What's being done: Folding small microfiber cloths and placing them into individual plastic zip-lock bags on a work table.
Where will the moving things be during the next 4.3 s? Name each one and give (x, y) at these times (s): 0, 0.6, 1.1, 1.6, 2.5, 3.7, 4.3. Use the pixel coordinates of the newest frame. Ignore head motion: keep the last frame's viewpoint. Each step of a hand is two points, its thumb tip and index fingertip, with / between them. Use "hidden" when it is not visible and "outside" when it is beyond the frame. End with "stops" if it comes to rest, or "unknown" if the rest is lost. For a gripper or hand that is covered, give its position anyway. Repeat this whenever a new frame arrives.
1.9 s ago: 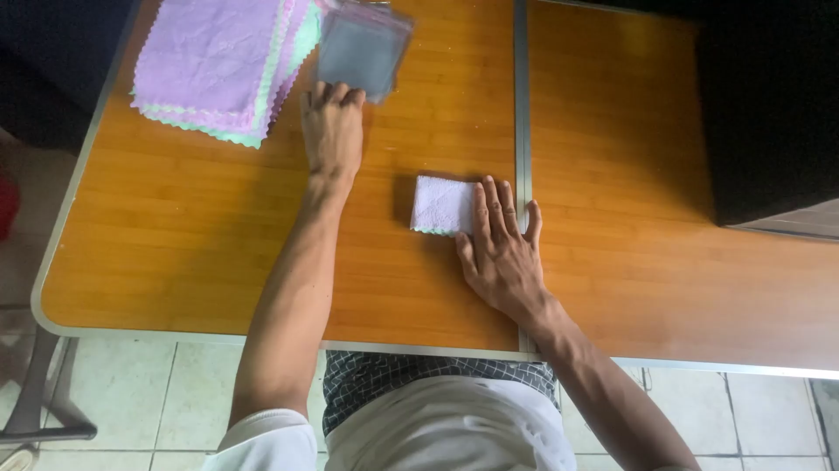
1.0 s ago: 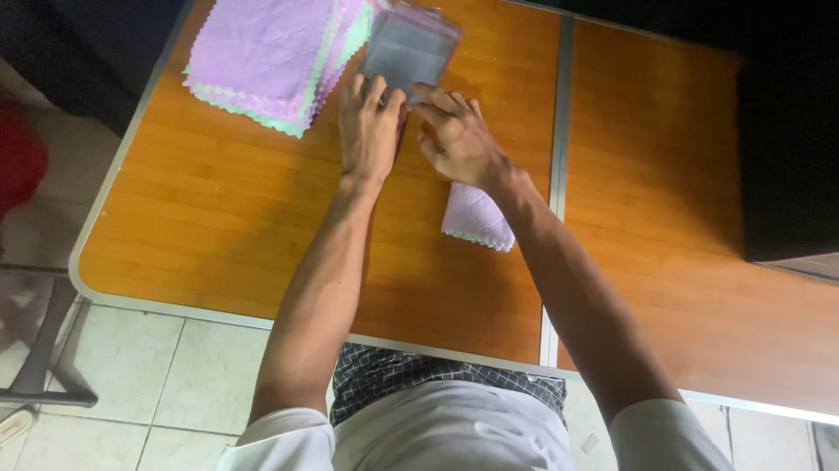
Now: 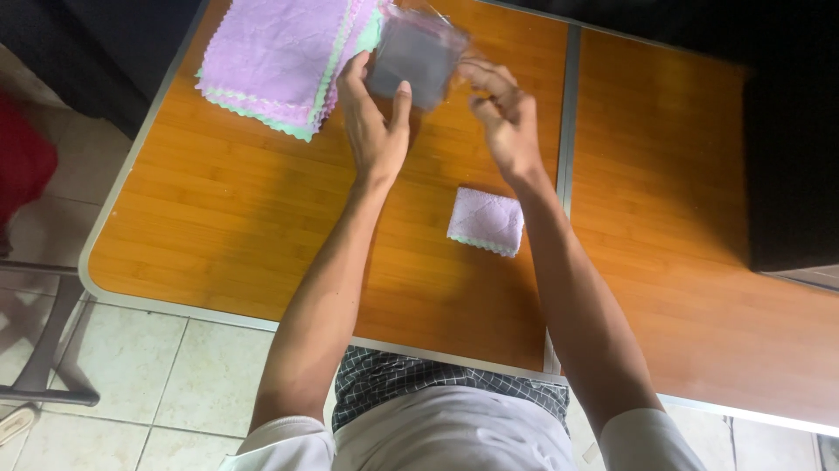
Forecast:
clear plastic bag: (425, 65) (456, 108) (469, 129) (474, 129) (462, 128) (438, 128) (420, 114)
left hand: (403, 85)/(366, 54) (442, 105)/(433, 111) (459, 107)/(454, 117) (451, 105)/(475, 90) (458, 107)/(463, 89) (433, 97)/(436, 68) (377, 79)/(402, 66)
right hand: (476, 104)/(458, 70) (509, 102)/(492, 86) (500, 133)/(532, 61) (496, 153)/(529, 79) (488, 141)/(490, 151) (475, 145)/(474, 181) (460, 175)/(447, 152)

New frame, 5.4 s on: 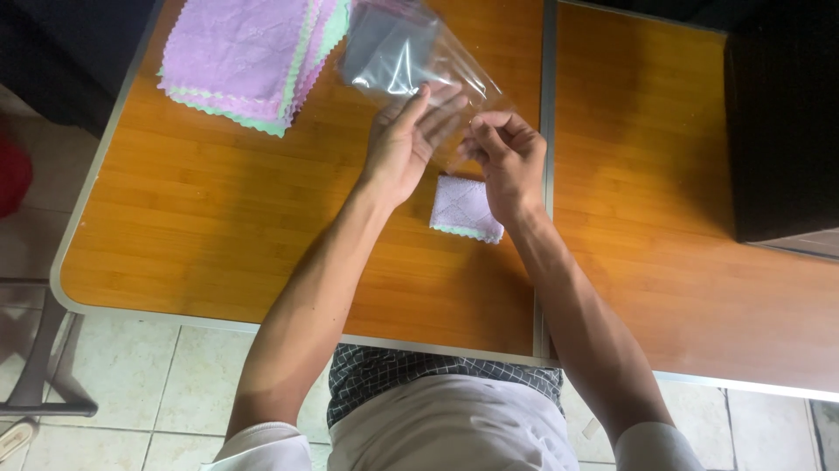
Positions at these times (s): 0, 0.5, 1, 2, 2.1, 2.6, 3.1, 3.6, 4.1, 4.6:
clear plastic bag: (426, 85) (409, 98) (405, 98) (421, 127) (412, 117) (391, 109) (389, 105) (388, 106) (392, 104) (393, 101)
left hand: (429, 92)/(437, 93) (405, 84)/(413, 85) (407, 83)/(413, 81) (403, 93)/(392, 43) (390, 86)/(386, 48) (358, 73)/(379, 55) (358, 71)/(380, 57) (365, 75)/(373, 57) (362, 74)/(380, 60) (378, 75)/(385, 40)
right hand: (477, 120)/(476, 127) (473, 123)/(483, 118) (446, 137)/(449, 110) (464, 128)/(458, 143) (460, 131)/(442, 138) (450, 167)/(413, 132) (456, 153)/(431, 114) (460, 169)/(412, 132) (465, 160)/(411, 129) (452, 176)/(413, 132)

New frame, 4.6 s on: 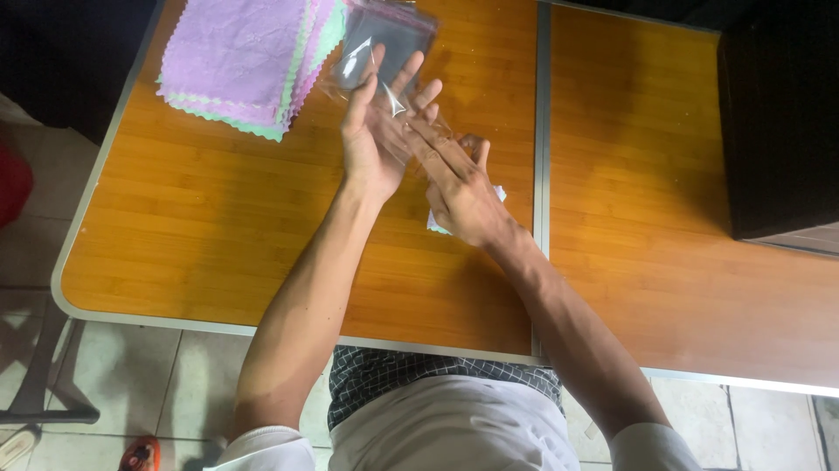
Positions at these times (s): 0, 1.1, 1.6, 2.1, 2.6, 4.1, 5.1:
folded lilac and green microfiber cloth: (438, 222) (438, 222) (438, 222) (438, 222) (438, 222) (462, 211) (536, 137)
left hand: (372, 79)/(379, 44) (370, 75)/(393, 56) (347, 71)/(379, 55) (349, 73)/(384, 58) (372, 77)/(399, 59) (335, 71)/(368, 56) (355, 77)/(380, 78)
right hand: (448, 178)/(408, 134) (450, 186)/(418, 110) (435, 186)/(404, 136) (438, 192)/(406, 134) (441, 184)/(407, 128) (468, 206)/(473, 190) (537, 134)/(535, 129)

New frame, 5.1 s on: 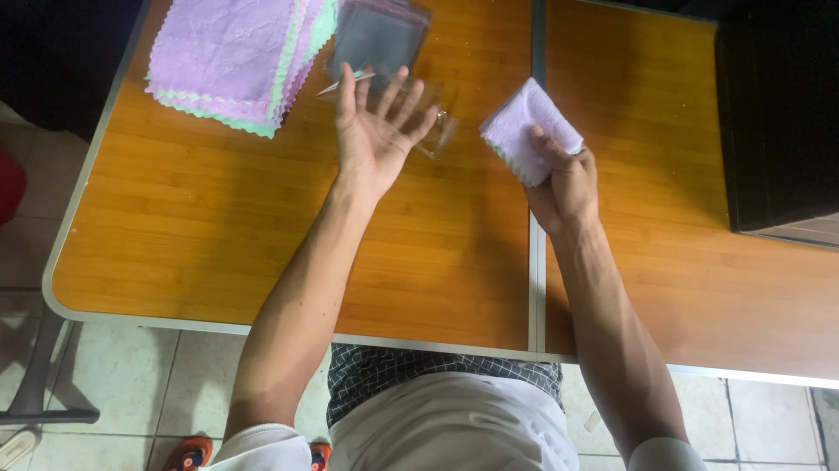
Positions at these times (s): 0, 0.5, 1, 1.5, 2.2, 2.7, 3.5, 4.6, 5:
folded lilac and green microfiber cloth: (530, 132) (475, 158) (452, 163) (451, 160) (439, 157) (433, 153) (423, 136) (431, 119) (431, 114)
clear plastic bag: (389, 103) (395, 108) (398, 109) (415, 106) (407, 117) (414, 119) (404, 111) (428, 115) (431, 118)
left hand: (346, 72)/(372, 73) (357, 73)/(386, 70) (359, 77)/(387, 64) (371, 83)/(410, 57) (369, 81)/(400, 56) (369, 84)/(419, 62) (371, 84)/(434, 72) (408, 95)/(458, 76) (421, 98)/(478, 92)
right hand: (533, 129)/(531, 124) (500, 163)/(467, 140) (450, 163)/(447, 149) (455, 161)/(455, 148) (478, 177)/(436, 147) (457, 172)/(436, 147) (428, 209)/(423, 138) (442, 201)/(434, 129) (443, 197)/(436, 129)

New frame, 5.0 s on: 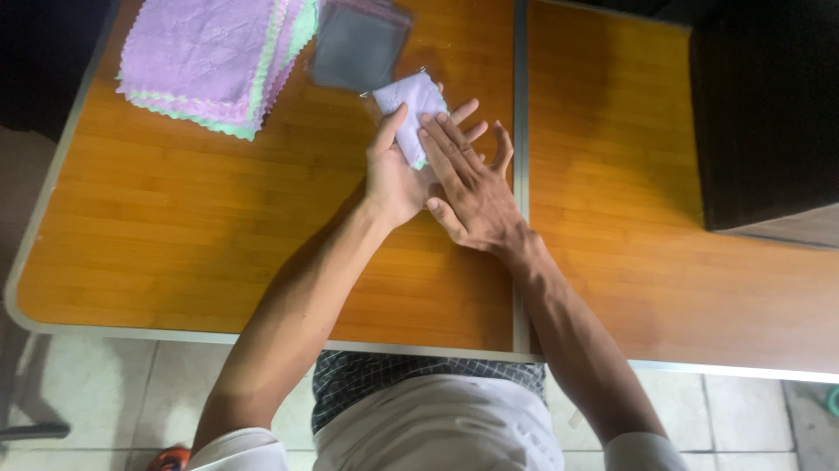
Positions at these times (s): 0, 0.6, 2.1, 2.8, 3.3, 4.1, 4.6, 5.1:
folded lilac and green microfiber cloth: (414, 116) (456, 142) (480, 166) (470, 177) (467, 174) (469, 174) (471, 180) (474, 186)
clear plastic bag: (414, 120) (453, 155) (486, 148) (471, 155) (468, 151) (472, 151) (474, 158) (477, 176)
left hand: (403, 100)/(461, 94) (451, 136)/(459, 140) (477, 149)/(471, 124) (463, 140)/(471, 135) (459, 135)/(465, 131) (456, 145)/(459, 144) (466, 146)/(469, 142) (476, 149)/(484, 137)
right hand: (427, 199)/(420, 131) (473, 153)/(469, 153) (494, 140)/(500, 139) (500, 136)/(495, 145) (501, 136)/(497, 134) (511, 127)/(500, 140) (492, 141)/(489, 149) (493, 139)/(486, 131)

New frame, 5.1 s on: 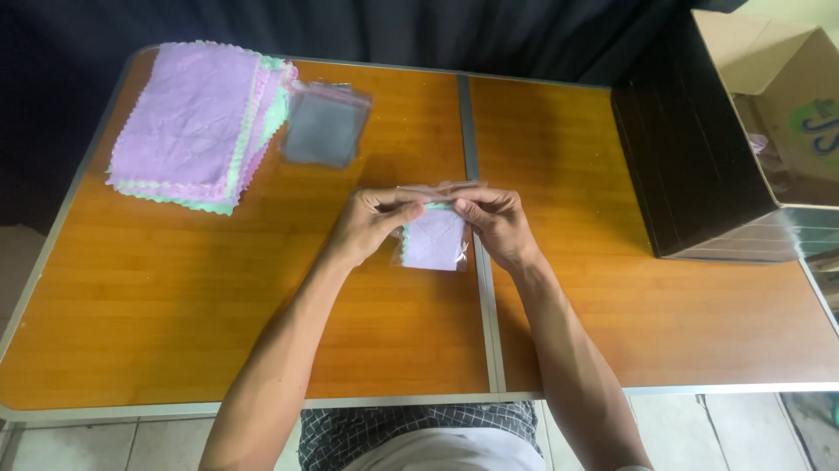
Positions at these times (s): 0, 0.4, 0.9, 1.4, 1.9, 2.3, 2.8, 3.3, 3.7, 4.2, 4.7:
folded lilac and green microfiber cloth: (434, 237) (431, 233) (434, 237) (433, 236) (431, 227) (423, 197) (439, 188) (474, 172) (441, 251) (428, 229) (420, 216)
clear plastic bag: (435, 228) (431, 229) (434, 235) (433, 234) (431, 226) (424, 197) (439, 188) (474, 172) (441, 251) (429, 229) (422, 216)
left hand: (431, 204)/(437, 193) (422, 209)/(425, 195) (418, 213)/(428, 198) (416, 208)/(427, 223) (425, 220)/(422, 195) (422, 203)/(423, 190) (434, 211)/(451, 204) (401, 192)/(397, 153) (437, 220)/(435, 188) (421, 195)/(415, 192) (419, 189)/(411, 175)
right hand: (445, 194)/(438, 188) (453, 206)/(445, 197) (456, 209)/(445, 205) (457, 215)/(447, 217) (449, 219)/(443, 200) (474, 193)/(471, 183) (455, 190)/(446, 196) (496, 175)/(491, 171) (447, 236)/(444, 238) (443, 229)/(440, 217) (443, 193)/(437, 198)

